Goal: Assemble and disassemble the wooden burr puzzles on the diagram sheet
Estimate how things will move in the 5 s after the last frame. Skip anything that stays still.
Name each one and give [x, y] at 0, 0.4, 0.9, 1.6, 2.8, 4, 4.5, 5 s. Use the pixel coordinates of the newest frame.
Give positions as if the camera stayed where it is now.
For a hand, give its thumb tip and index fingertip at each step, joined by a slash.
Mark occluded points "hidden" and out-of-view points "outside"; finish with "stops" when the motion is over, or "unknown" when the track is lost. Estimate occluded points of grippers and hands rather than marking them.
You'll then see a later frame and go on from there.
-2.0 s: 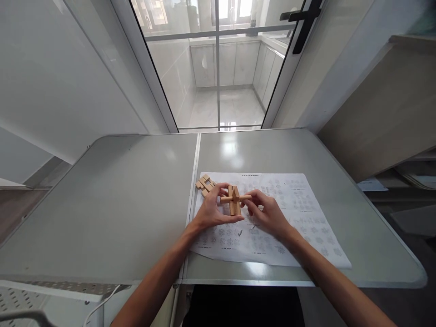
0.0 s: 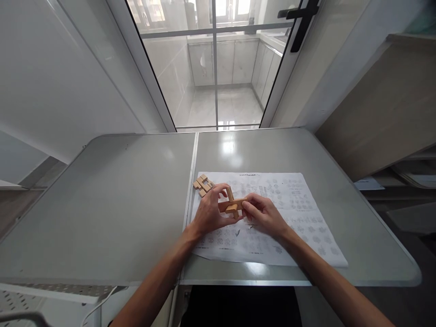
brown wooden slat with C-shaped notch: [232, 205] [250, 205] [251, 201] [244, 212] [242, 209] stops
brown wooden slat with oval slot: [232, 209] [233, 206] [231, 204] [237, 203] [232, 201] [244, 207] [264, 205] [259, 208]
left hand: [241, 215]/[229, 189] [241, 216]/[230, 187] [241, 214]/[231, 183] [239, 213]/[243, 199] [239, 210]/[232, 188] [227, 198]/[235, 191] [221, 194]/[226, 188] [231, 204]/[223, 215]
right hand: [243, 203]/[244, 211] [257, 194]/[255, 206] [261, 184]/[262, 198] [246, 196]/[247, 200] [244, 201]/[241, 203] [255, 196]/[251, 201] [266, 191]/[262, 198] [256, 190]/[259, 198]

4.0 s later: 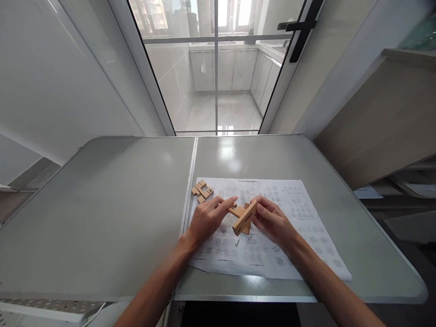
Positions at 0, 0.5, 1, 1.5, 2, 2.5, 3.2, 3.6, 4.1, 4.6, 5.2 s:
brown wooden slat with C-shaped notch: [247, 224] [247, 224] [247, 224] [247, 224] [242, 219] [219, 213] [201, 208] stops
brown wooden slat with notched slot: [235, 211] [231, 203] [234, 209] [234, 217] hidden hidden [194, 199] stops
brown wooden slat with oval slot: [245, 216] [266, 214] [260, 217] [251, 219] [244, 217] [235, 216] [214, 217] [203, 218] stops
left hand: [227, 206]/[235, 199] [221, 202]/[226, 196] [231, 212]/[222, 223] [232, 214]/[229, 215] [248, 227]/[250, 206] [224, 230]/[244, 219] [213, 229]/[232, 225] [243, 230]/[245, 231] [246, 228]/[245, 229] [243, 229]/[246, 230] [242, 233]/[251, 242]
right hand: [257, 205]/[252, 210] [268, 200]/[264, 207] [257, 198]/[260, 207] [253, 202]/[254, 207] [250, 201]/[247, 203] [248, 204]/[246, 205] stops

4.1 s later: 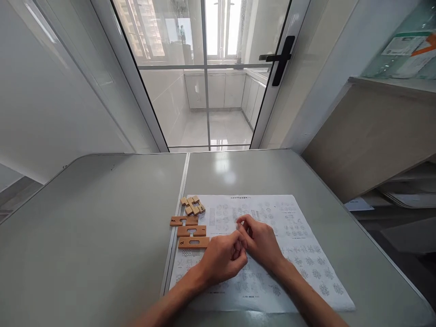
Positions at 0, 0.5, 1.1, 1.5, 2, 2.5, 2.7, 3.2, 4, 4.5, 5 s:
pale notched wooden block: [186, 205] [186, 205] [186, 205] [186, 205] [186, 205] hidden hidden hidden [255, 236] [247, 234] [245, 239]
pale notched wooden block: [193, 205] [193, 205] [193, 205] [193, 205] [193, 205] [194, 202] [194, 199] [249, 233] [257, 236] [251, 238] [251, 238]
pale notched wooden block: [199, 203] [199, 203] [199, 203] [199, 203] [199, 203] [199, 200] [198, 197] [250, 228] [259, 238] [259, 239] [267, 242]
left hand: [241, 253]/[239, 255] [238, 254]/[240, 256] [236, 259]/[247, 270] [238, 256]/[247, 268] [205, 213]/[192, 194] [206, 205]/[195, 195] [206, 201]/[196, 190] [259, 246]/[249, 221] [267, 265]/[260, 221] [253, 261]/[248, 226] [248, 259]/[248, 224]
right hand: [240, 225]/[238, 229] [240, 225]/[238, 227] [240, 226]/[238, 228] [241, 226]/[240, 228] [241, 225]/[240, 229] [242, 227]/[239, 230] [241, 227]/[239, 230] [263, 226]/[260, 232] [268, 246]/[262, 235] [266, 253]/[256, 228] [263, 253]/[269, 231]

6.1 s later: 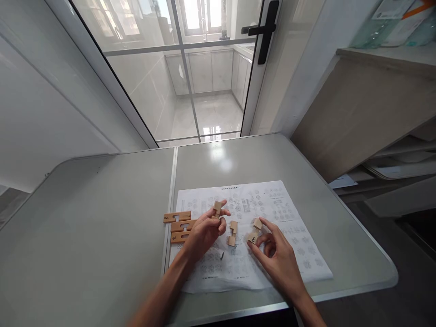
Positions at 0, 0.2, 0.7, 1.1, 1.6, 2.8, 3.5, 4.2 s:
pale notched wooden block: [217, 212] [217, 213] [225, 211] hidden hidden [223, 223] stops
pale notched wooden block: [255, 231] [255, 230] [254, 231] [254, 230] [255, 231] [240, 236] [239, 233] [237, 231]
left hand: [219, 221]/[227, 203] [214, 211]/[226, 203] [223, 221]/[227, 201] [223, 230]/[241, 215] [244, 244]/[244, 220] [237, 240]/[238, 221] [241, 244]/[240, 225] [247, 255]/[239, 220]
right hand: [252, 241]/[259, 220] [252, 241]/[258, 220] [252, 241]/[258, 220] [251, 241]/[258, 220] [251, 242]/[259, 221] [233, 240]/[244, 222] [232, 238]/[242, 221] [246, 231]/[240, 227]

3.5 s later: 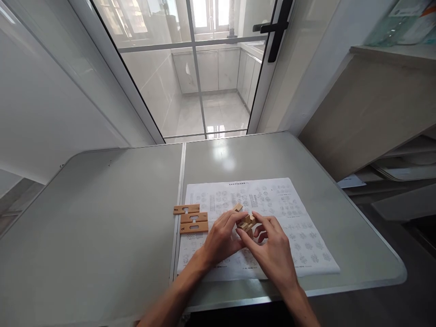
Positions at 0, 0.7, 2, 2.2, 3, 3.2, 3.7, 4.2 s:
pale notched wooden block: [245, 223] [248, 226] [253, 236] [252, 235] [252, 239] stops
left hand: [249, 235]/[248, 216] [256, 245]/[248, 212] [258, 247]/[254, 223] [261, 258]/[253, 222] [260, 262]/[251, 231] stops
right hand: [241, 228]/[250, 214] [255, 221]/[248, 218] [256, 219]/[249, 235] [255, 218]/[246, 233] [254, 222]/[241, 229] stops

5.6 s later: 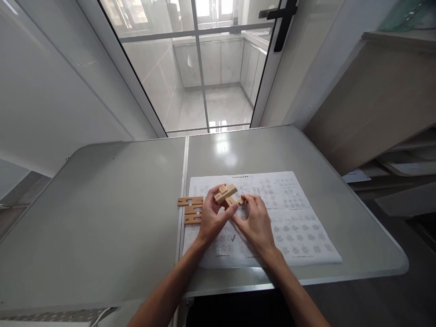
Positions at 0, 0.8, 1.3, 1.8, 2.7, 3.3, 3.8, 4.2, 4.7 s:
pale notched wooden block: [240, 201] [258, 209] [263, 220] [264, 226] [266, 230] [264, 233] [263, 235] [257, 221] [259, 222]
pale notched wooden block: [228, 196] [237, 205] [247, 213] [253, 220] [258, 231] [259, 234] [258, 236] [251, 220] [252, 221]
pale notched wooden block: [225, 193] [234, 199] [243, 205] [251, 213] [257, 224] [258, 225] [257, 227] [249, 217] [250, 219]
left hand: [237, 204]/[225, 188] [247, 215]/[235, 192] [256, 229]/[247, 199] [257, 234]/[254, 203] [261, 246]/[263, 217] [262, 251]/[265, 220] [259, 249]/[263, 221] [252, 232]/[254, 209] [259, 235]/[254, 211]
right hand: [233, 208]/[239, 197] [262, 206]/[254, 211] [265, 212]/[250, 210] [270, 220]/[257, 226] [262, 227]/[256, 234] [267, 227]/[278, 254] [265, 229]/[275, 252] [249, 228]/[258, 238] [249, 225]/[266, 241]

